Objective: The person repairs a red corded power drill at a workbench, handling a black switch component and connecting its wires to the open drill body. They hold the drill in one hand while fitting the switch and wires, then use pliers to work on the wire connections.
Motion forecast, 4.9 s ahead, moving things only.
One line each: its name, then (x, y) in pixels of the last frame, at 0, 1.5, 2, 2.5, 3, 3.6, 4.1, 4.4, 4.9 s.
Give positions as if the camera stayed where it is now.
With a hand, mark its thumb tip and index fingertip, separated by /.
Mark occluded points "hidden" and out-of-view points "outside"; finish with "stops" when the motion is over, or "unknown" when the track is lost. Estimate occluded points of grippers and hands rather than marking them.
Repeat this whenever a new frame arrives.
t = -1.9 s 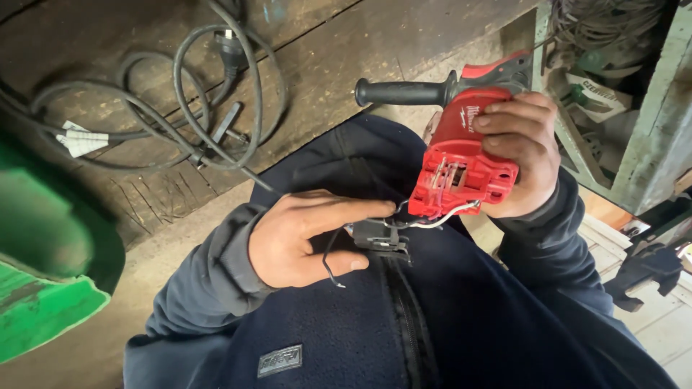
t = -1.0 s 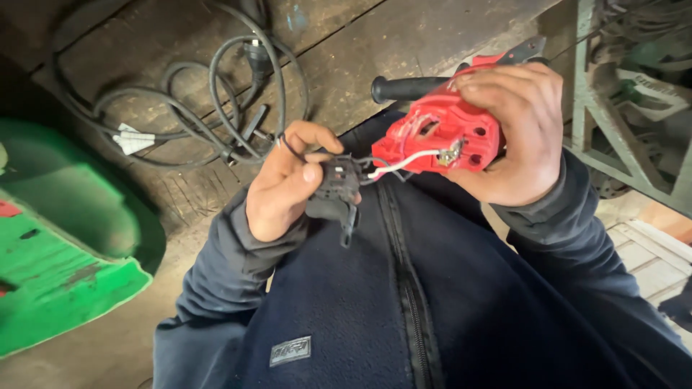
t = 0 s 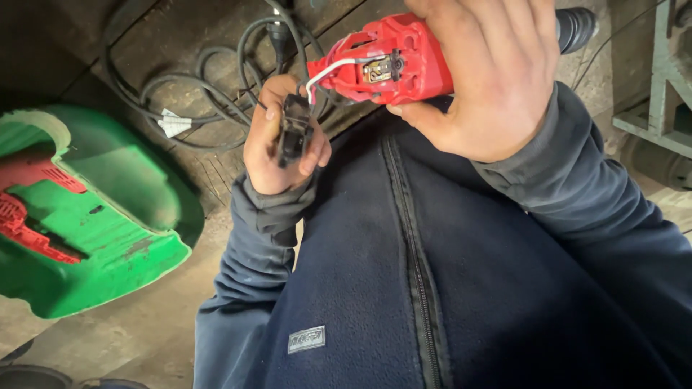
red corded power drill: (424, 56) (451, 66) (453, 64) (454, 65) (454, 64) (455, 63) (455, 66) (447, 71) (404, 77)
black trigger switch with wires: (294, 129) (336, 144) (334, 143) (334, 144) (332, 143) (332, 142) (317, 147) (304, 148) (293, 143)
left hand: (265, 103)/(297, 98) (337, 161)/(318, 121) (333, 161)/(323, 112) (336, 162)/(324, 111) (336, 162)/(323, 112) (334, 164)/(319, 119) (309, 165)/(296, 124) (299, 164)/(280, 121) (288, 191)/(220, 123)
right hand: (423, 104)/(431, 18) (432, 106)/(463, 19) (432, 102)/(464, 17) (425, 104)/(464, 17) (429, 102)/(463, 18) (432, 101)/(465, 16) (432, 100)/(462, 20) (426, 104)/(453, 21) (384, 113)/(395, 23)

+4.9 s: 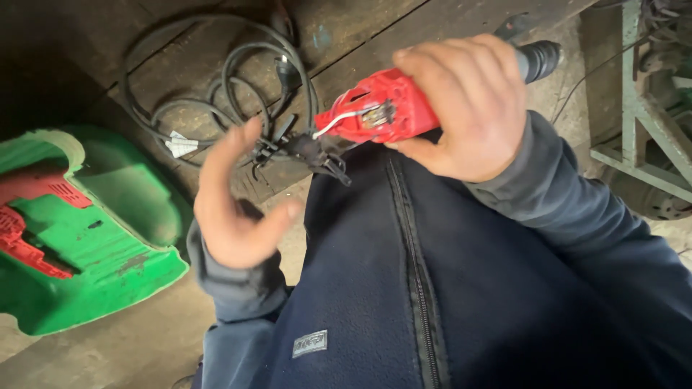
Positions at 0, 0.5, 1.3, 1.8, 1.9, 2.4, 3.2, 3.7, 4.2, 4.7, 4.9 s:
red corded power drill: (416, 100) (408, 107) (417, 111) (414, 111) (416, 108) (415, 108) (413, 110) (418, 118) (398, 87) (390, 58) (405, 72)
black trigger switch with wires: (311, 153) (306, 161) (325, 180) (315, 176) (308, 163) (315, 170) (298, 184) (312, 182) (326, 181) (340, 160) (357, 150)
left hand: (302, 197)/(247, 131) (309, 166)/(293, 135) (326, 156)/(320, 147) (300, 162)/(292, 145) (281, 166)/(270, 145) (292, 175)/(288, 151) (254, 158)/(268, 145) (364, 192)/(338, 125) (346, 153)/(327, 96) (330, 115)/(318, 81) (343, 123)/(331, 94)
right hand: (396, 132)/(413, 54) (383, 139)/(386, 66) (388, 144)/(374, 92) (384, 142)/(374, 90) (386, 140)/(381, 83) (392, 133)/(391, 74) (384, 143)/(378, 85) (379, 151)/(362, 97) (562, 39)/(525, 1) (504, 15)/outside (520, 33)/outside

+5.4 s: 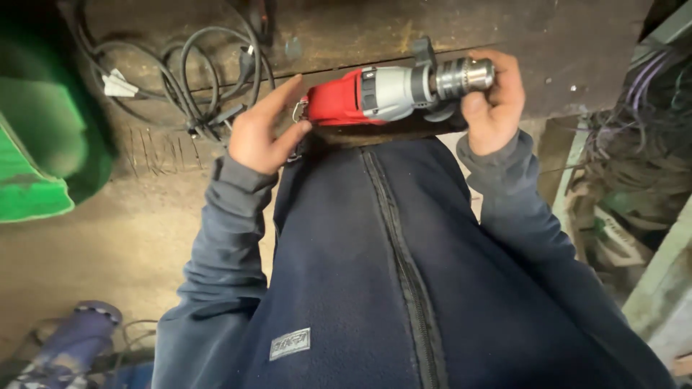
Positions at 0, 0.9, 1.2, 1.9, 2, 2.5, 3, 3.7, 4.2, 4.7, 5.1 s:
red corded power drill: (373, 94) (390, 62) (389, 63) (374, 49) stops
black trigger switch with wires: (296, 151) (303, 131) (289, 126) (305, 127) (312, 126) (315, 120) (321, 119) (322, 118) (315, 115) stops
left hand: (304, 129)/(292, 79) (311, 147)/(288, 99) (298, 142)/(286, 105) (307, 144)/(300, 111) (306, 143)/(304, 112) (306, 152)/(315, 128) (316, 162)/(323, 150) (316, 165)/(318, 154) (282, 133)/(278, 111) (292, 144)/(290, 143) (301, 142)/(299, 135)
right hand: (468, 101)/(477, 57) (499, 7)/(485, 29) (504, 16)/(496, 25) (316, 97)/(313, 84) (318, 95)/(317, 86) (314, 90)/(319, 84) (319, 90)/(332, 91) (323, 87)/(329, 81) (326, 117)/(331, 95) (339, 114)/(335, 100) (340, 111)/(336, 100)

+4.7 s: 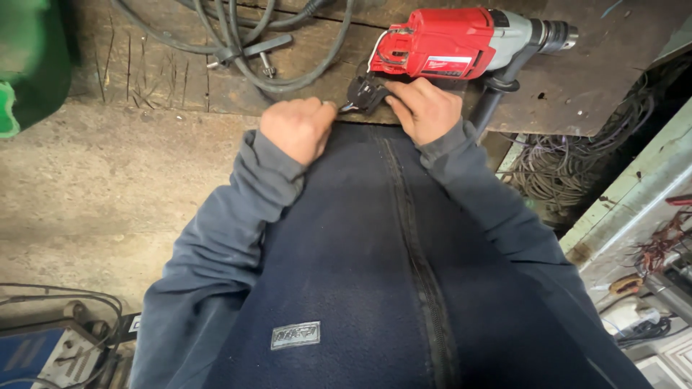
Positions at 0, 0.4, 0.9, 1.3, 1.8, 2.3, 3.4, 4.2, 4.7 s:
red corded power drill: (467, 42) (467, 42) (467, 42) (467, 42) (467, 42) (467, 42) (460, 51) (506, 117) (504, 118)
black trigger switch with wires: (367, 93) (364, 90) (360, 93) (349, 92) (345, 86) (342, 88) (350, 99) (385, 128) (379, 162)
left hand: (327, 119)/(325, 117) (346, 122)/(346, 115) (347, 117)/(334, 72) (361, 119)/(344, 50) (352, 107)/(329, 42) (348, 114)/(335, 52) (358, 124)/(350, 55) (366, 138)/(386, 112) (372, 170)/(397, 180)
right hand: (387, 100)/(389, 84) (387, 97)/(387, 83) (385, 101)/(389, 89) (376, 120)/(373, 88) (389, 106)/(386, 87) (379, 114)/(375, 101) (435, 76)/outside (473, 140)/(528, 81) (503, 123)/(525, 130)

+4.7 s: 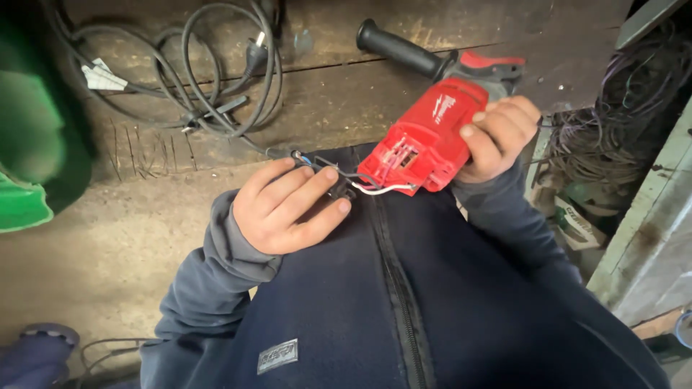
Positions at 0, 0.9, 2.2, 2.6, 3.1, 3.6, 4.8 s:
red corded power drill: (443, 124) (441, 143) (419, 121) (414, 120) (411, 118) (409, 114) (395, 97)
black trigger switch with wires: (331, 188) (364, 188) (347, 192) (340, 197) hidden hidden hidden
left hand: (331, 197)/(345, 201) (374, 207)/(377, 176) (352, 215)/(369, 195) (357, 202)/(358, 194) (357, 181)/(353, 175) (358, 179)/(360, 169) (329, 170)/(320, 154)
right hand: (452, 127)/(468, 130) (446, 164)/(456, 162) (410, 142)/(403, 131) (404, 138)/(396, 131) (398, 137)/(386, 126) (393, 133)/(383, 121) (386, 130)/(356, 113)

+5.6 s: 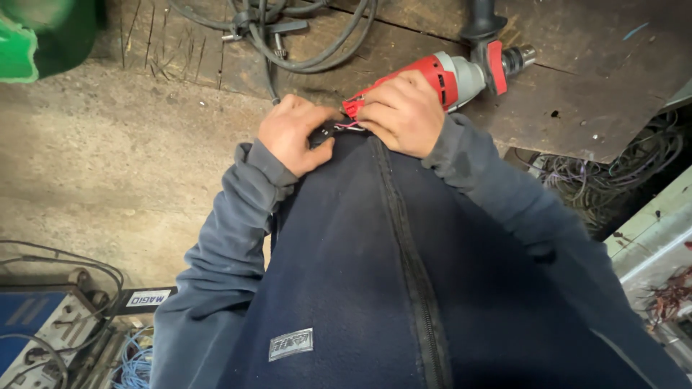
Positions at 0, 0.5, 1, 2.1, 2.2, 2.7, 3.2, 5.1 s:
red corded power drill: (424, 86) (428, 89) (419, 94) (442, 93) (444, 91) (445, 85) (482, 60) hidden
left hand: (331, 143)/(336, 119) (336, 121)/(338, 118) (331, 117)/(329, 102) (361, 93)/(345, 90) (361, 92)/(345, 89) (357, 85)/(342, 82) (380, 75)/(380, 60) unknown
right hand: (363, 123)/(363, 113) (361, 102)/(364, 93) (355, 106)/(358, 99) (377, 97)/(382, 86) (378, 95)/(384, 83) (374, 90)/(381, 77) (400, 75)/(406, 63) unknown

